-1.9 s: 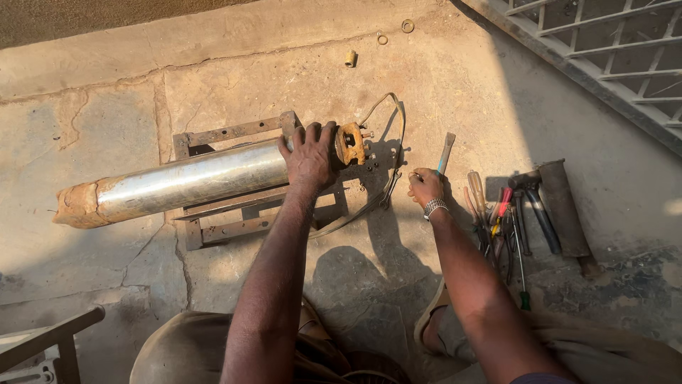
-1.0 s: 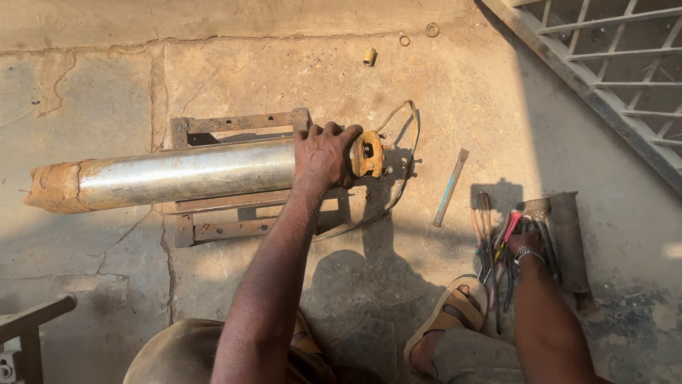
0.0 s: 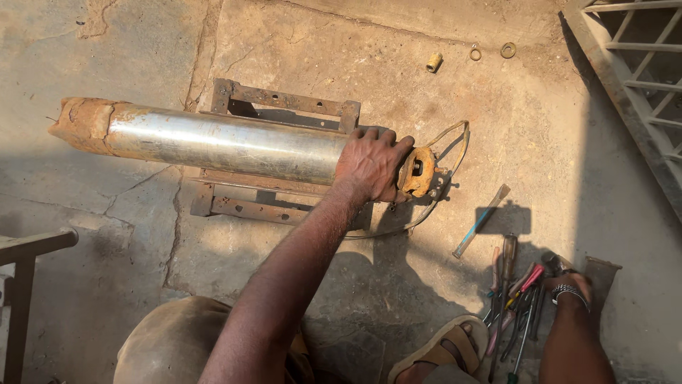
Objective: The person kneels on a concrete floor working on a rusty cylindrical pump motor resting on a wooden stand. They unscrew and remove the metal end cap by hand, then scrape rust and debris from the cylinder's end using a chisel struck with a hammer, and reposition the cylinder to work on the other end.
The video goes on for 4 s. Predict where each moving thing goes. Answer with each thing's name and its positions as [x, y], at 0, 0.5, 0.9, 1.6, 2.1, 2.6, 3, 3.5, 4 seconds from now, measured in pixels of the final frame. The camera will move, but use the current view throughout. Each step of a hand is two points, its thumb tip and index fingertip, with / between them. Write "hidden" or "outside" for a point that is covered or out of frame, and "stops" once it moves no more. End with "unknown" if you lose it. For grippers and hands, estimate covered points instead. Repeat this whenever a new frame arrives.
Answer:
small sledge hammer: [554, 267] [424, 218] [401, 210] [390, 222] [396, 220] [419, 232] [409, 238] [413, 243] [413, 243]
flat beige power cable: [458, 165] [458, 165] [458, 165] [458, 165] [458, 165] [458, 165] [458, 165] [508, 162] [537, 159]
left hand: [406, 202]/[405, 141] [387, 182]/[405, 134] [378, 187]/[404, 132] stops
right hand: [534, 264]/[584, 271] [425, 225]/[444, 199] [396, 223]/[414, 202] [391, 225]/[409, 202] [395, 223]/[410, 199] [405, 237]/[422, 221] [410, 217]/[421, 205] [492, 166]/[498, 158] [433, 152]/[431, 135]

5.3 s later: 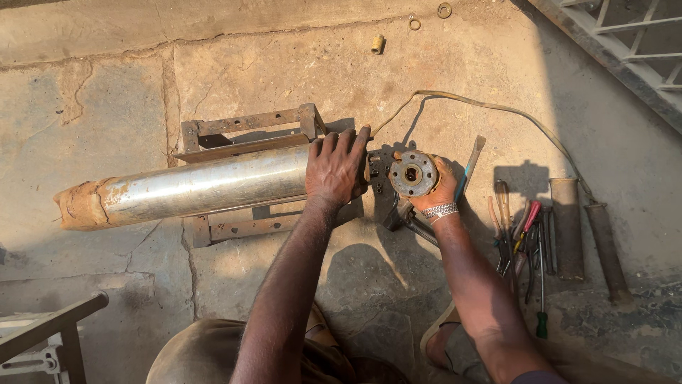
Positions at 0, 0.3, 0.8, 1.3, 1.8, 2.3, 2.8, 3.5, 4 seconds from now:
rusty orange end cap: [413, 175] [405, 162] [417, 146] [415, 125] [454, 122] hidden hidden hidden [442, 8]
handful of small nuts and washers: [378, 176] [378, 176] [378, 176] [378, 176] [378, 176] [378, 176] [393, 168] [384, 159] [377, 158]
left hand: [356, 190]/[363, 128] [350, 178]/[365, 128] [354, 176]/[367, 131] [356, 181]/[364, 133] [360, 190]/[364, 143] [361, 189]/[364, 142] [361, 180]/[365, 140] [362, 186]/[365, 141] [357, 191]/[364, 142]
right hand: [441, 153]/[412, 147] [425, 144]/[405, 147] [427, 149]/[437, 143] [398, 137]/[418, 114] [456, 149]/[451, 121] [425, 148]/[422, 132] [398, 162]/[403, 158] [377, 165]/[378, 160] [365, 143]/[368, 141]

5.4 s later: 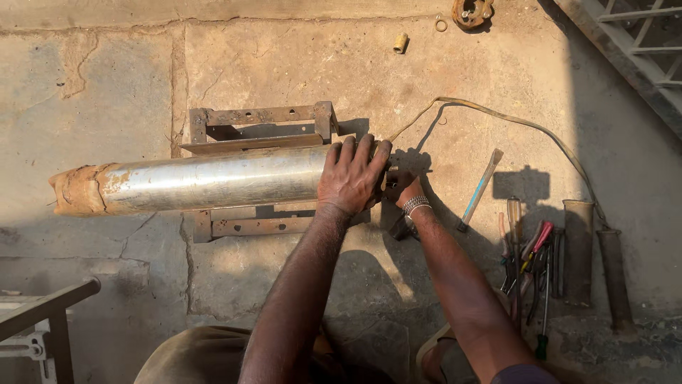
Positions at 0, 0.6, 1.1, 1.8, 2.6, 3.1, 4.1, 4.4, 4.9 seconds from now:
steel cylindrical pump motor: [218, 181] [218, 181] [218, 181] [218, 181] [218, 181] [220, 175] [228, 170] [229, 172] [225, 168]
small sledge hammer: [402, 228] [402, 228] [402, 228] [402, 228] [410, 223] [412, 225] [414, 214] [463, 171] [439, 136]
handful of small nuts and washers: [394, 183] [394, 181] [389, 191] [479, 147] [445, 34] stops
left hand: [378, 169]/[385, 138] [373, 170]/[384, 139] [378, 176]/[381, 139] [372, 202]/[376, 152] [372, 171]/[392, 129] [405, 203]/[396, 144] [371, 194]/[376, 187] [351, 159]/[357, 144] [342, 141]/[344, 127]
right hand: [377, 183]/[378, 176] [376, 177]/[382, 178] [375, 193]/[378, 184] [467, 151]/[470, 150] [407, 245]/[422, 223] [417, 236]/[415, 228] [418, 226]/[423, 218] [438, 178]/[438, 182] [421, 134]/[438, 111]

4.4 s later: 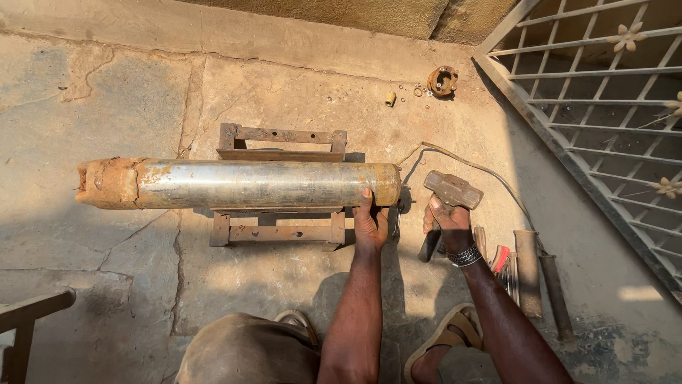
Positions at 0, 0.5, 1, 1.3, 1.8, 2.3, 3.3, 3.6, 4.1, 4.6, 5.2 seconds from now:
small sledge hammer: [452, 192] [438, 160] [444, 160] [440, 174] [430, 160] [403, 179] [415, 153] [410, 153] [445, 186] [406, 154] [397, 168]
left hand: [363, 177]/[360, 169] [363, 157]/[355, 151] [357, 173]/[354, 156] [359, 155]/[351, 159] [351, 164]/[354, 152] [352, 171]/[363, 157] [358, 155]/[349, 166] [357, 168]/[362, 154] [356, 167]/[353, 157] [358, 159]/[349, 163] [352, 149]/[348, 171]
right hand: [432, 197]/[429, 202] [425, 157]/[434, 143] [433, 164]/[428, 185] [427, 172]/[422, 169] [417, 181]/[419, 183] [399, 198]/[407, 185] [407, 184]/[418, 186] [406, 185]/[413, 189] [432, 181]/[436, 168] [401, 182]/[414, 186] [394, 185]/[404, 176]

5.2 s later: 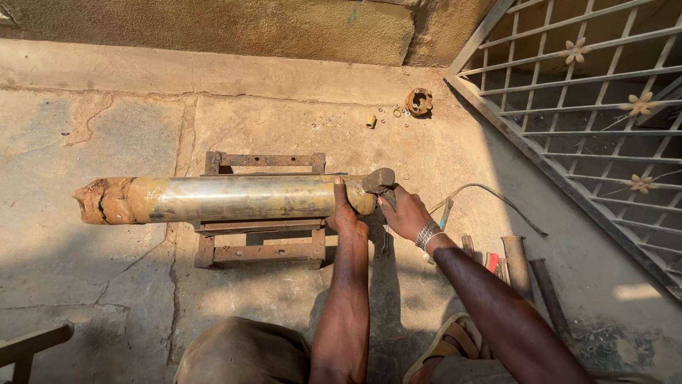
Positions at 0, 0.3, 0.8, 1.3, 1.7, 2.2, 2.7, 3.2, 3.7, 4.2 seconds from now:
small sledge hammer: [379, 183] [398, 187] [392, 160] [419, 185] [395, 190] [385, 166] [410, 193] [374, 174] [404, 165] [405, 243]
left hand: [334, 169]/[334, 190] [333, 182]/[337, 171] [334, 173]/[335, 177] [338, 169]/[339, 164] [335, 179]/[342, 169] [335, 171]/[337, 173] [339, 174]/[338, 167] [334, 176]/[343, 166] [334, 170]/[328, 183] [342, 177]/[327, 204]
right hand: [378, 200]/[388, 191] [400, 187]/[407, 170] [389, 188]/[402, 196] [412, 185]/[422, 169] [395, 191]/[397, 184] [385, 197]/[399, 200] [400, 189]/[407, 171] [376, 203]/[390, 205] [395, 183]/[396, 174] [409, 256]/[419, 251]

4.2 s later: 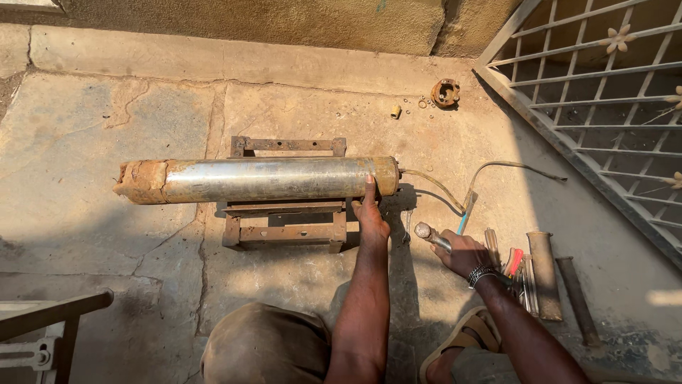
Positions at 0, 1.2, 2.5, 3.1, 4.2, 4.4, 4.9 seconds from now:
steel cylindrical pump motor: [258, 179] [286, 173] [261, 191] [264, 185] [252, 185] [256, 188] [269, 186]
small sledge hammer: [427, 234] [470, 284] hidden hidden hidden hidden hidden
rusty angle-iron stand: [287, 194] [298, 193] [279, 183] [269, 184] stops
left hand: [368, 164]/[350, 192] [264, 239]/[270, 254] [238, 234]/[243, 239] [123, 151]/[90, 160] [67, 205]/[61, 199] [73, 240]/[64, 233] [200, 345]/[147, 300]
right hand: [430, 248]/[440, 244] [392, 170]/[402, 156] [380, 174]/[390, 164] [354, 164]/[361, 161] [360, 149]/[365, 142] [363, 136]/[374, 121] [332, 74]/[331, 65]

